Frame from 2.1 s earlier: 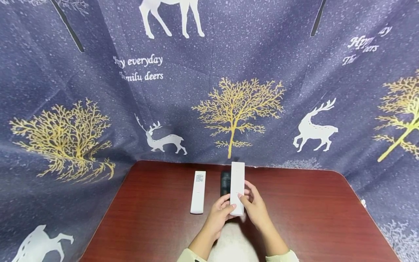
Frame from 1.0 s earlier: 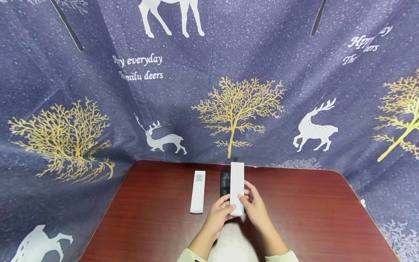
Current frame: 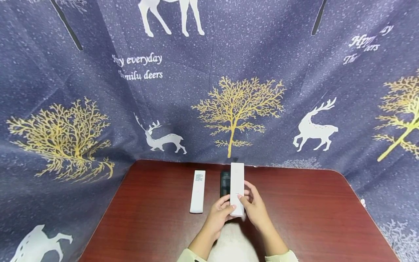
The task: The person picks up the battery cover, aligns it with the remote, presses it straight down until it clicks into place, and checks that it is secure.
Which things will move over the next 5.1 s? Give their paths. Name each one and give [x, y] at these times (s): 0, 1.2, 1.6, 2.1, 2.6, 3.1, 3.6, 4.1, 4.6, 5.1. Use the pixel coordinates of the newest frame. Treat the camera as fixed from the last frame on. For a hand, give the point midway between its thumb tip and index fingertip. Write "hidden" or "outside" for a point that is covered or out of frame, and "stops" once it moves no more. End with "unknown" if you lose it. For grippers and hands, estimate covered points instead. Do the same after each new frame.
white remote control: [237, 189] [240, 190] [243, 191] [245, 191] [248, 191] [251, 193] stops
left hand: [233, 201] [235, 203] [237, 204] [240, 206] [242, 208] [245, 210] [246, 213] [248, 214] stops
right hand: [240, 189] [243, 189] [246, 189] [249, 190] [251, 190] [254, 191] stops

